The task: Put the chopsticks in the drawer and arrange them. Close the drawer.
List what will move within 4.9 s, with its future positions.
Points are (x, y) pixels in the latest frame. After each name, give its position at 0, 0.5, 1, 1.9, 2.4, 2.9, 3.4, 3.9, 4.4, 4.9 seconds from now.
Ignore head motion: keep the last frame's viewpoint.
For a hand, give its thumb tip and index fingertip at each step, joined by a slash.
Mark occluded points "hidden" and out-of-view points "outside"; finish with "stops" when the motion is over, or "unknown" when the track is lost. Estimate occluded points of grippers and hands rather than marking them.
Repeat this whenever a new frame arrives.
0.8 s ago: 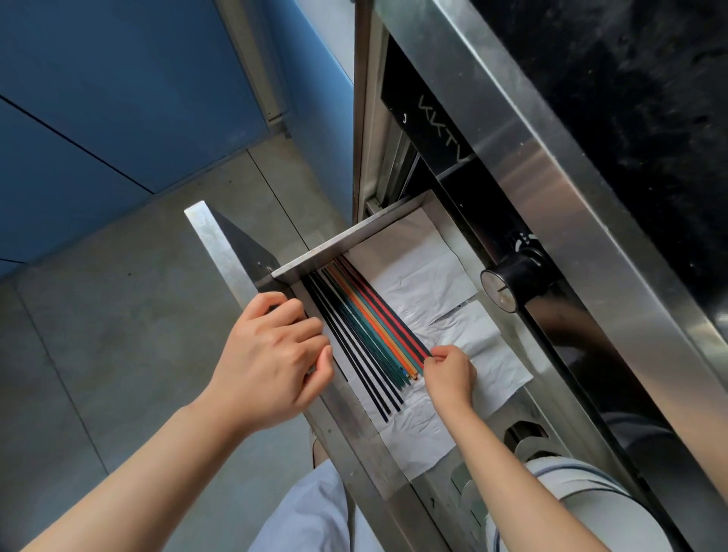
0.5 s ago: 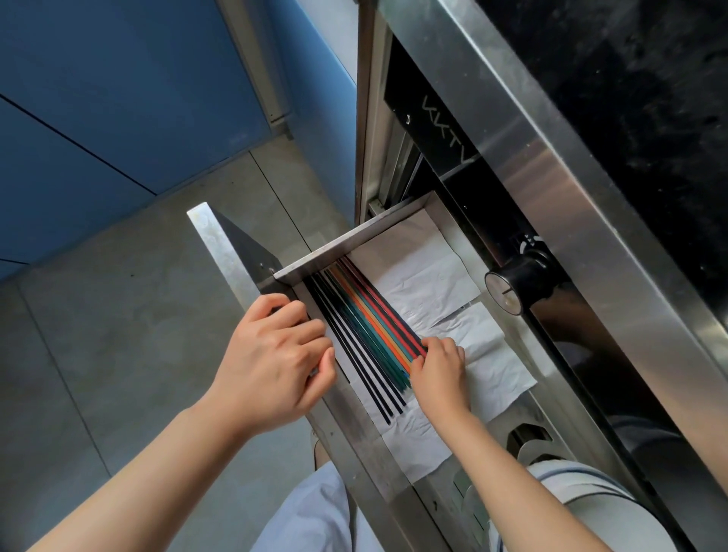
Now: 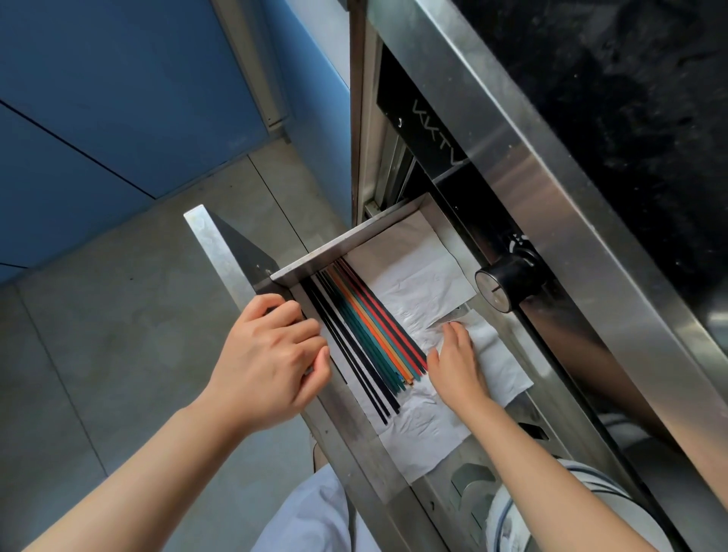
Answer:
stainless steel drawer: (478, 444) (481, 448) (485, 453) (494, 472) (520, 518) (520, 518) (512, 526) (537, 497) (565, 467) (587, 453)
left hand: (318, 332)/(295, 359) (320, 332)/(296, 358) (319, 331)/(296, 358) (324, 353)/(300, 370) (296, 419)/(327, 377) (314, 434)/(304, 423) (305, 393)/(310, 398) (346, 358)/(356, 367) (411, 311)/(425, 317) (448, 299)/(464, 302)
right hand: (438, 345)/(448, 321) (456, 336)/(475, 306) (443, 342)/(479, 301) (447, 410)/(466, 379) (441, 546)/(448, 516) outside outside outside/(474, 538) (557, 520)/(538, 492) (601, 507)/(579, 475)

